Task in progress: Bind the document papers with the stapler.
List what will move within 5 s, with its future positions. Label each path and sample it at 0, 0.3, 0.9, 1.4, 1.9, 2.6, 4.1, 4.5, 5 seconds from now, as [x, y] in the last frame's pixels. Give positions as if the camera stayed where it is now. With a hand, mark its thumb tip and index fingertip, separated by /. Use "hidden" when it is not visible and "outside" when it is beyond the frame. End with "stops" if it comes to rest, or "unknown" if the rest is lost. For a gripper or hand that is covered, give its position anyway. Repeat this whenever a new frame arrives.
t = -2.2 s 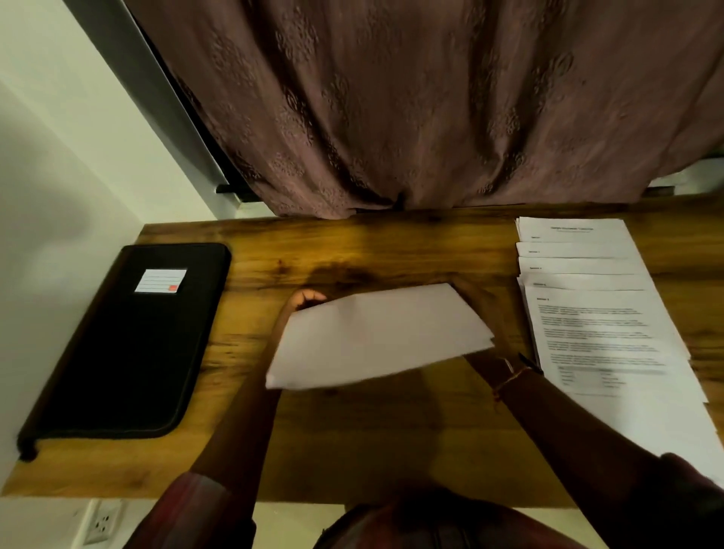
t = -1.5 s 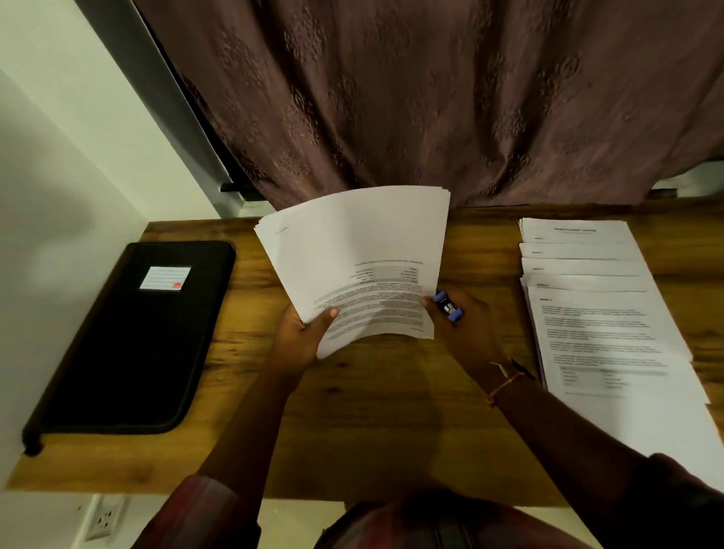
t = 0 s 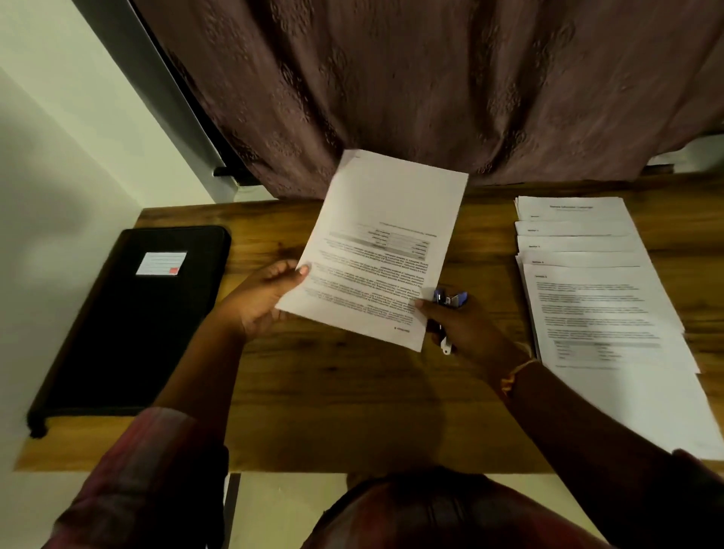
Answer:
small blue and silver stapler: [448, 315] [449, 331] [451, 353] [423, 396] [422, 386] [417, 383] [399, 283] [355, 223] [329, 252]
set of printed sheets: [379, 249] [402, 278] [401, 288] [398, 288] [397, 288] [396, 287] [352, 277] [297, 280] [237, 309]
left hand: [307, 266]/[315, 268] [342, 325]/[350, 334] [382, 346]/[382, 337] [381, 343]/[383, 333] [381, 343]/[377, 332] [378, 344]/[375, 333] [308, 308]/[318, 315] [214, 236]/[237, 234] [157, 206]/[179, 221]
right hand: [417, 299]/[409, 295] [425, 317]/[421, 319] [432, 325]/[419, 333] [420, 366]/[400, 373] [419, 361]/[400, 363] [408, 358]/[392, 359] [368, 282]/[372, 291] [318, 225]/[320, 206] [298, 261]/[303, 261]

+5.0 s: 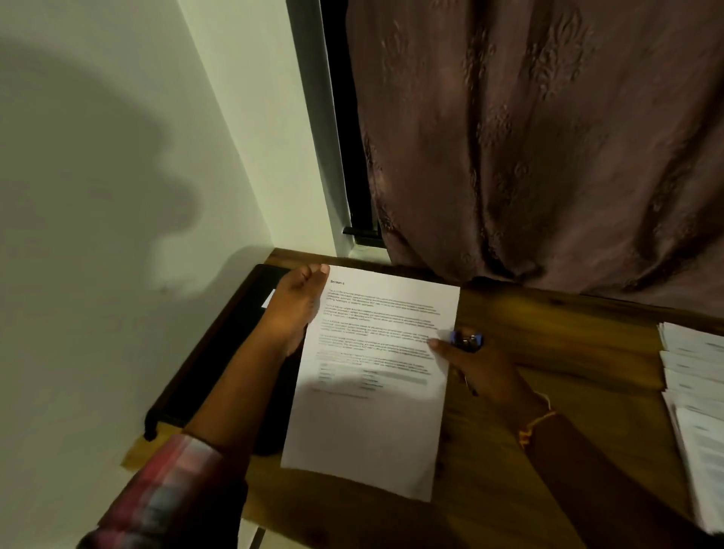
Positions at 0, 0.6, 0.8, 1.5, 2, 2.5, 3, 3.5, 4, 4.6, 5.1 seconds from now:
small blue and silver stapler: [466, 341] [428, 354] [431, 358] [575, 421] outside outside outside outside outside outside [716, 443]
set of printed sheets: [373, 379] [371, 395] [373, 397] [366, 385] stops
set of printed sheets: [704, 470] [704, 470] [704, 470] [704, 470] [704, 470] [704, 470] outside outside [689, 407] [540, 358] [531, 381]
left hand: [329, 266]/[338, 281] [371, 391]/[363, 353] [371, 391]/[363, 354] [559, 439]/[552, 397] [720, 524]/[699, 484] [717, 465]/[695, 415] [717, 448]/[691, 417] outside [644, 372]/[634, 353] [487, 391]/[489, 364] [478, 386]/[480, 371]
right hand: [433, 342]/[435, 342] [409, 357]/[418, 357] [414, 360]/[426, 360] [579, 431]/[590, 409] outside outside outside outside outside [705, 414]/[708, 409] [678, 418]/[686, 426]

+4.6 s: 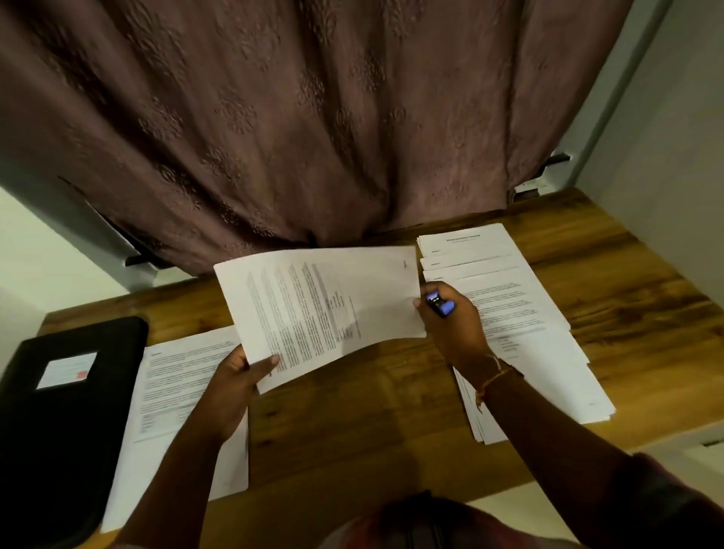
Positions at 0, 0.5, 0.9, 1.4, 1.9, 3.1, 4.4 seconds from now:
small blue and silver stapler: [440, 303] [430, 316] [426, 312] [429, 318] [365, 367] [390, 430] [378, 427]
set of printed sheets: [328, 308] [330, 330] [327, 317] [309, 279] [325, 268] [341, 332] [342, 333]
left hand: [275, 359]/[275, 335] [270, 359]/[272, 344] [265, 353]/[266, 335] [265, 339]/[265, 317] [304, 332]/[296, 315] [347, 398]/[342, 386] [351, 401]/[346, 386]
right hand: [416, 299]/[419, 295] [407, 310]/[412, 314] [407, 307]/[411, 305] [402, 302]/[408, 321] [330, 365]/[329, 357] [382, 395]/[364, 407] [368, 401]/[357, 407]

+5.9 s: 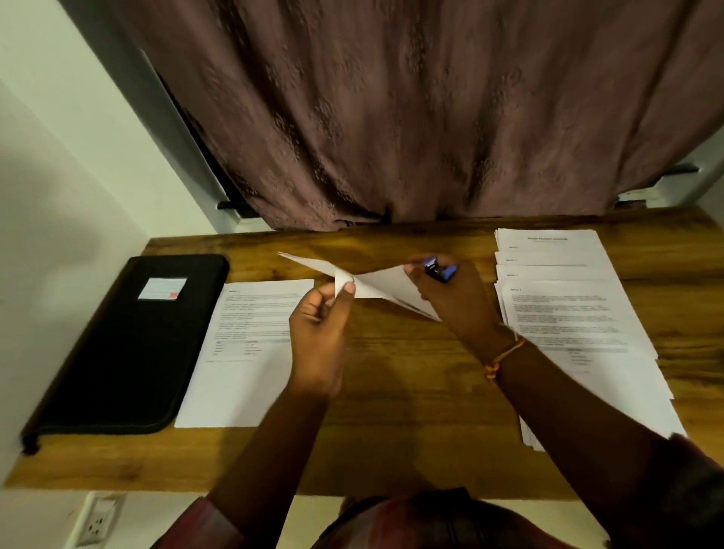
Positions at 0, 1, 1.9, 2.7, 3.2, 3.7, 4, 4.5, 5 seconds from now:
small blue and silver stapler: [439, 271] [380, 295] [317, 329] [322, 335] [391, 331] [572, 346] stops
set of printed sheets: [373, 286] [289, 327] [256, 351] [267, 355] [262, 343] stops
left hand: [350, 282]/[354, 282] [210, 263]/[230, 263] [228, 328]/[229, 319] [264, 352]/[252, 331] [368, 352]/[359, 323] [529, 361]/[523, 331] [533, 363]/[524, 342] [546, 316]/[523, 282] [540, 310]/[525, 284]
right hand: [406, 264]/[408, 255] [346, 292]/[342, 289] [300, 336]/[305, 331] [311, 344]/[321, 333] [382, 328]/[392, 327] [554, 342]/[559, 349] [557, 347]/[557, 351] [557, 341]/[559, 340] [558, 342]/[559, 343]

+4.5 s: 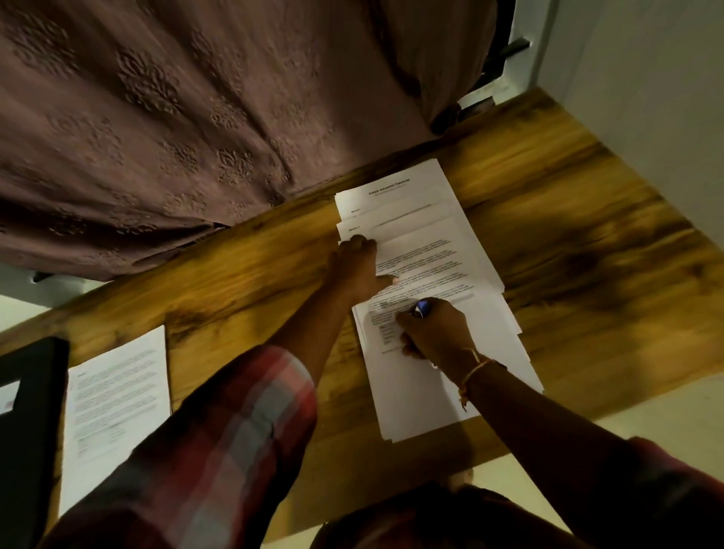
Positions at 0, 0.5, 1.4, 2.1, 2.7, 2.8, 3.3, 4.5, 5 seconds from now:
small blue and silver stapler: [420, 309] [418, 311] [415, 310] [393, 280] [310, 282] [308, 295] [328, 297] [280, 373] [290, 357]
set of printed sheets: [436, 323] [443, 312] [447, 345] [296, 257] [205, 300] [208, 319] [225, 315] [193, 282] [229, 298]
left hand: [396, 279]/[370, 247] [387, 277]/[372, 249] [408, 316]/[406, 289] [225, 302]/[226, 277] [163, 370]/[157, 339] [164, 375]/[155, 346] [169, 372]/[162, 348] [182, 371]/[173, 349] [223, 378]/[222, 362]
right hand: [398, 312]/[404, 308] [398, 313]/[404, 311] [397, 313]/[403, 315] [365, 279]/[386, 270] [282, 283]/[287, 266] [278, 295]/[285, 278] [301, 300]/[307, 290] [243, 352]/[252, 368] [257, 354]/[258, 349]

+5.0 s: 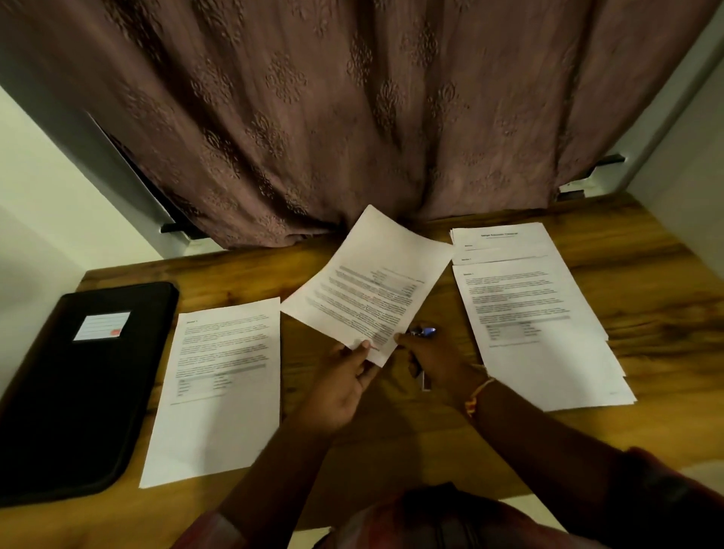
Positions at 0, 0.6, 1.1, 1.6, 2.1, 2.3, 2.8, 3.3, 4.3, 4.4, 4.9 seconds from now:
small blue and silver stapler: [424, 345] [429, 406] [414, 408] [407, 411] [400, 412] [400, 415] [404, 418] [434, 404] [440, 246] [443, 251] [423, 278]
set of printed sheets: [371, 283] [367, 312] [363, 313] [366, 307] [363, 319] [363, 320] [367, 323] [368, 323] [367, 292] [368, 297] [339, 327]
left hand: [370, 345]/[364, 333] [378, 371]/[376, 359] [377, 375]/[372, 358] [379, 380]/[373, 362] [377, 384]/[374, 366] [378, 386]/[374, 367] [377, 391]/[376, 375] [384, 395]/[371, 377] [301, 249]/[308, 242] [292, 244]/[300, 237] [275, 309]/[257, 288]
right hand: [395, 335]/[392, 332] [415, 367]/[401, 378] [410, 380]/[393, 386] [399, 385]/[389, 385] [392, 387]/[382, 387] [390, 390]/[382, 389] [391, 394]/[384, 390] [426, 369]/[411, 380] [400, 257]/[400, 225] [406, 264]/[409, 225] [390, 280]/[386, 272]

